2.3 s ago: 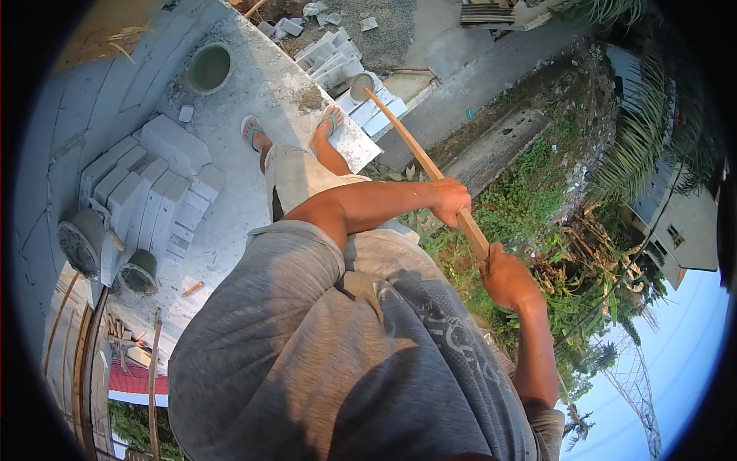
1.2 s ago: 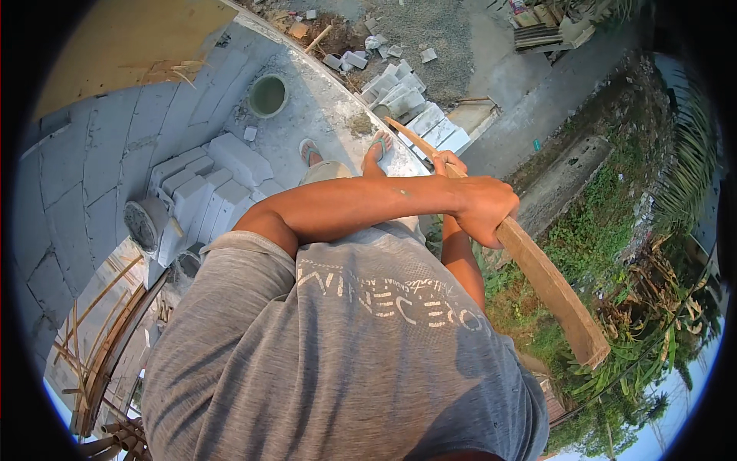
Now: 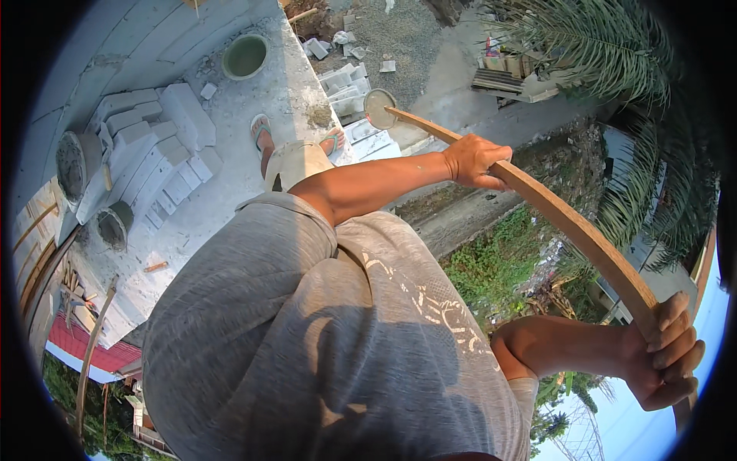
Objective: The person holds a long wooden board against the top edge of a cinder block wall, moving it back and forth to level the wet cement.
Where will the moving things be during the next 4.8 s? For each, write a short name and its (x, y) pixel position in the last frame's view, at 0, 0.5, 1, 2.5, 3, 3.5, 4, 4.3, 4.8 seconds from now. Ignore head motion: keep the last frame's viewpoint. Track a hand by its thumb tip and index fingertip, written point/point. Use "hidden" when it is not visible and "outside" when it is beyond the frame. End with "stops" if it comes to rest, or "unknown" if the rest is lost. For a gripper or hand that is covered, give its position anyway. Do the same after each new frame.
long wooden pole: (541, 198) (505, 145) (368, 88) outside outside outside outside outside outside
bucket full of wet cement: (380, 108) (355, 93) (280, 93) stops
left hand: (508, 186)/(502, 160) (621, 278)/(617, 202) (652, 328)/(618, 159) (499, 68)/(458, 42) outside outside outside outside outside

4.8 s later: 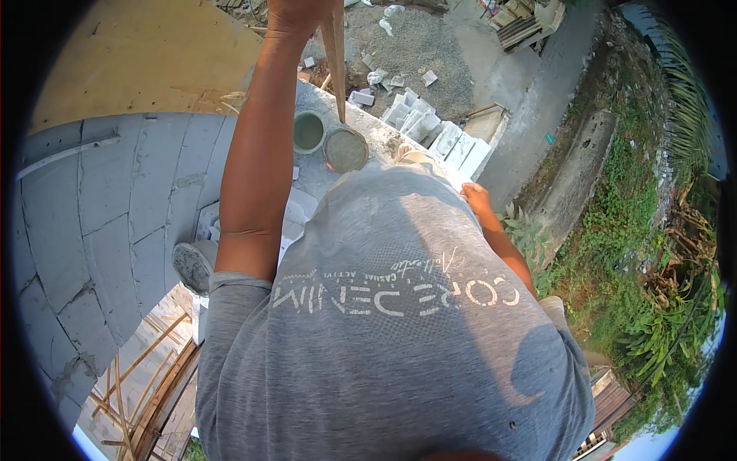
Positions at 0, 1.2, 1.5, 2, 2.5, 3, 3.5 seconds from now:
long wooden pole: (333, 35) outside outside hidden hidden hidden hidden
right hand: (462, 182)/(460, 183) (466, 199)/(465, 171) (470, 202)/(468, 169) (461, 189)/(458, 156) (469, 197)/(469, 169) (479, 206)/(480, 173) (486, 218)/(488, 186)

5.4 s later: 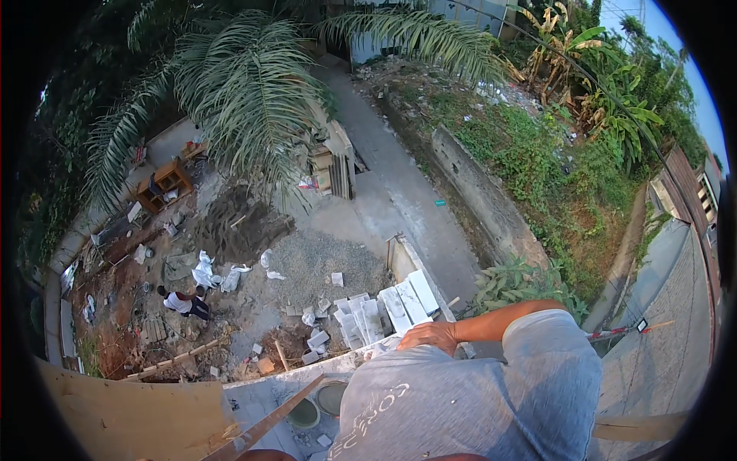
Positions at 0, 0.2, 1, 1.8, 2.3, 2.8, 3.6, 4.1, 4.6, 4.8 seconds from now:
long wooden pole: (248, 439) (261, 428) (301, 403) hidden hidden hidden (278, 417) (273, 422) stops

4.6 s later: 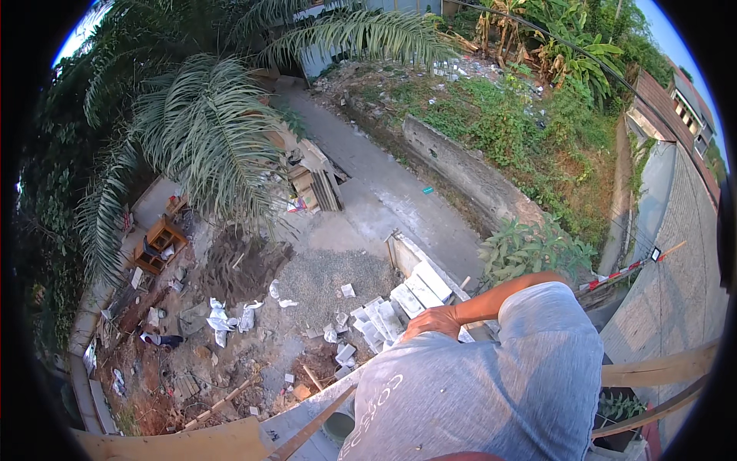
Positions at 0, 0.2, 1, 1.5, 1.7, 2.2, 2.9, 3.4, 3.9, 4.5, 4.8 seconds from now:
long wooden pole: (296, 441) (295, 443) (296, 442) (294, 443) (291, 442) (286, 449) (281, 454) outside outside outside outside
right hand: (442, 353)/(405, 338) (441, 352)/(406, 338) (441, 351)/(408, 338) (438, 355)/(405, 340) (438, 357)/(405, 341) (443, 358)/(406, 342) (444, 357)/(408, 342) (440, 359)/(402, 344) (439, 374)/(398, 354) (445, 374)/(403, 353) (446, 371)/(404, 350)

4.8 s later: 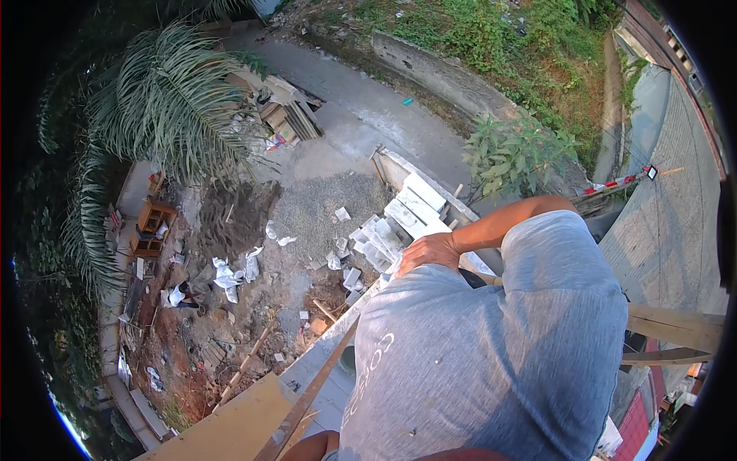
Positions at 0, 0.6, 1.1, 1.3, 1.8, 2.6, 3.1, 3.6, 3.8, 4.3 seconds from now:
long wooden pole: (280, 438) outside outside stops
right hand: (449, 291)/(402, 274) (450, 258)/(421, 254) (446, 252)/(423, 247) (446, 250)/(424, 247) stops

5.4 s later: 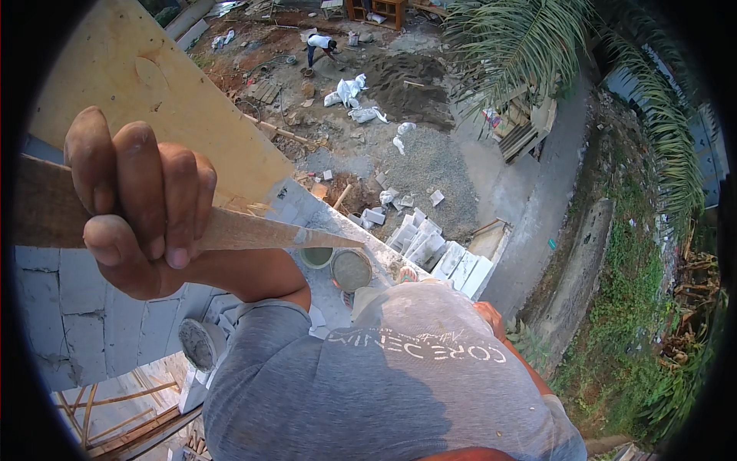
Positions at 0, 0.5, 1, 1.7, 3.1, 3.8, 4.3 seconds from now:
left hand: (97, 243)/(101, 197) (91, 253)/(105, 192) (97, 241)/(102, 196) (96, 242)/(101, 199) (103, 247)/(106, 190) (105, 259)/(108, 193) (103, 252)/(105, 192)

